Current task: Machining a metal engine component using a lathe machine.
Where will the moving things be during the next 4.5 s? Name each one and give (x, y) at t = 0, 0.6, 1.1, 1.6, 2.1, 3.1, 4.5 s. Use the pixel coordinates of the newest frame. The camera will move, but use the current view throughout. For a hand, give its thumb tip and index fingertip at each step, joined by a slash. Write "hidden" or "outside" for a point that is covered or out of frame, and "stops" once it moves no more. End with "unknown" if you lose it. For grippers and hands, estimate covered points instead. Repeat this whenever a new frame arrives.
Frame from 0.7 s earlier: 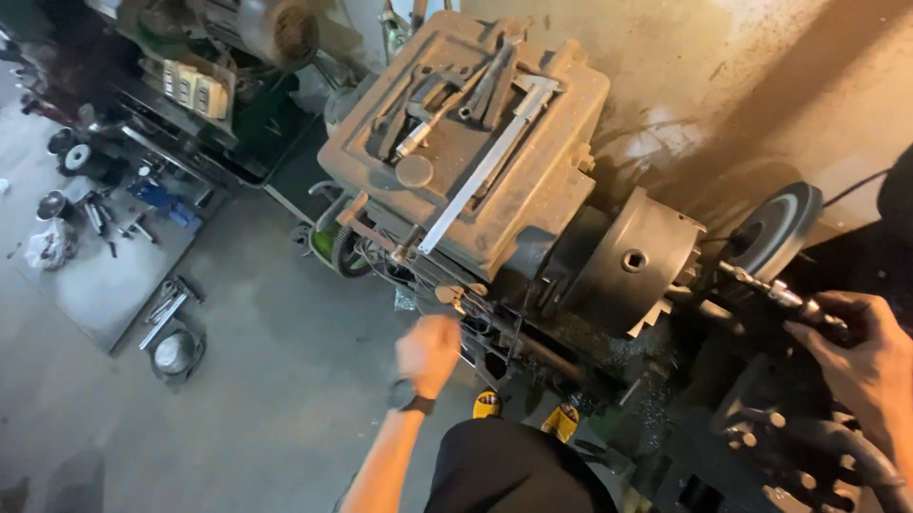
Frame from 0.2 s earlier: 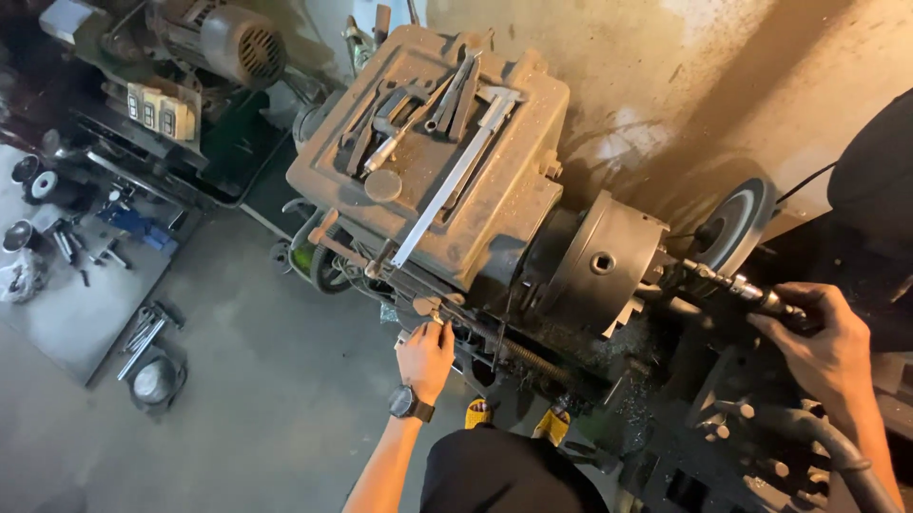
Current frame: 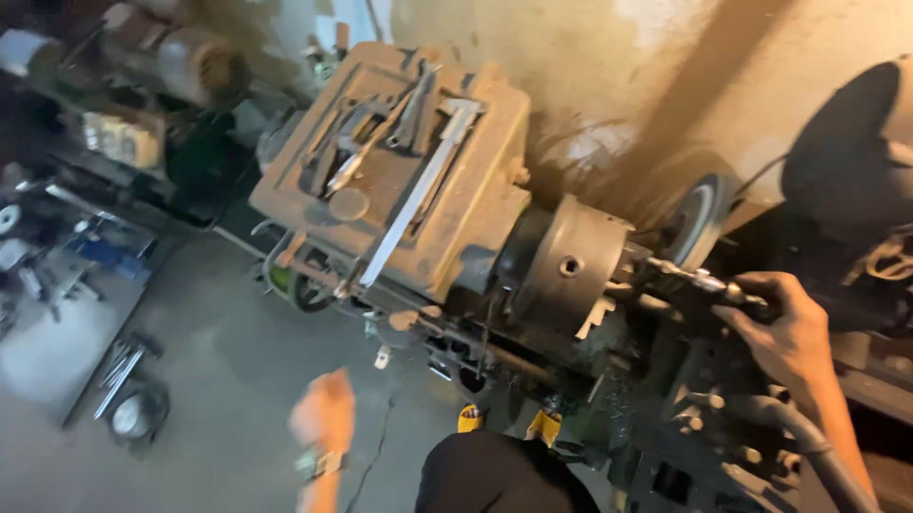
stepped metal shaft: (705, 281) (651, 303) (675, 321) (676, 325) (661, 342) (668, 327) hidden
small round metal part with holes: hidden hidden hidden hidden hidden (597, 332) (319, 340)
left hand: (342, 372)/(337, 392) (644, 369)/(666, 336) (649, 326)/(663, 315) (642, 323)/(651, 318) (640, 355)/(646, 335) (602, 357)/(608, 318) (323, 359)/(298, 329)
right hand: (726, 306)/(748, 283) (661, 332)/(680, 296) (667, 349)/(687, 300) (665, 347)/(690, 340) (674, 361)/(680, 354) (766, 381)/(765, 362) (313, 347)/(320, 328)

